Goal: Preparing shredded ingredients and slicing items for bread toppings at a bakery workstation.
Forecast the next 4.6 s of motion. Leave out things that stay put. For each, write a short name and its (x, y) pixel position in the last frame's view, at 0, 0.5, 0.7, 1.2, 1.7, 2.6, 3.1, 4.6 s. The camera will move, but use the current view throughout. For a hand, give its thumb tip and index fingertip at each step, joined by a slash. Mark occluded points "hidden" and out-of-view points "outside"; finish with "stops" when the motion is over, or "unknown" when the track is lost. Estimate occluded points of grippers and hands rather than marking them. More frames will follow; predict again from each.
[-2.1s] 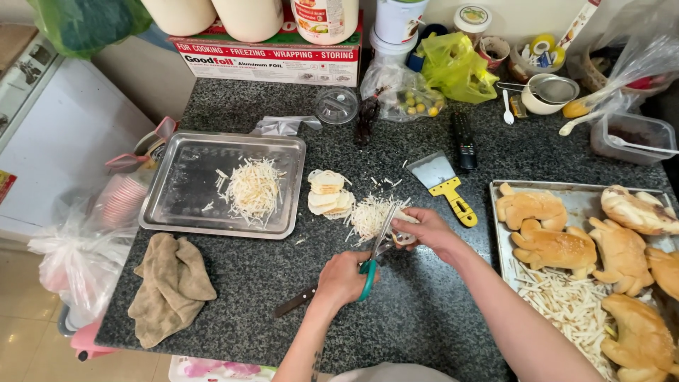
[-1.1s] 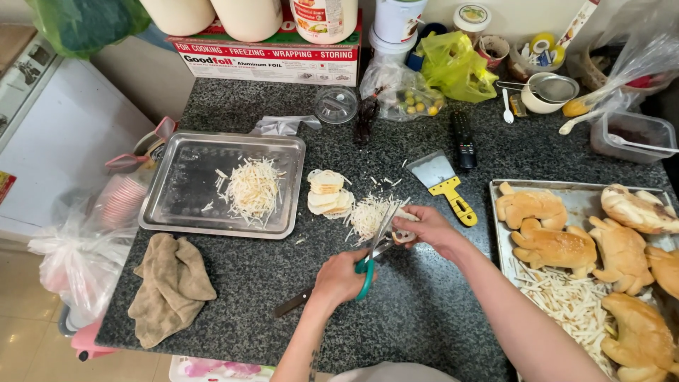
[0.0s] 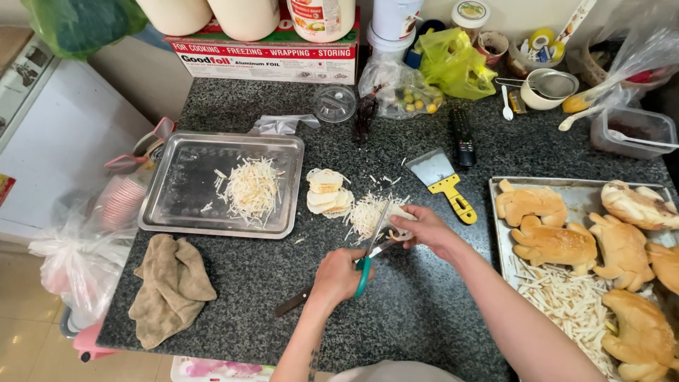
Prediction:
right hand: (392, 217)/(395, 220) (388, 221)/(391, 223) (388, 222)/(392, 224) (387, 223)/(391, 226) (395, 216)/(400, 205) (388, 220)/(394, 213) (400, 212)/(408, 207) (390, 216)/(392, 220)

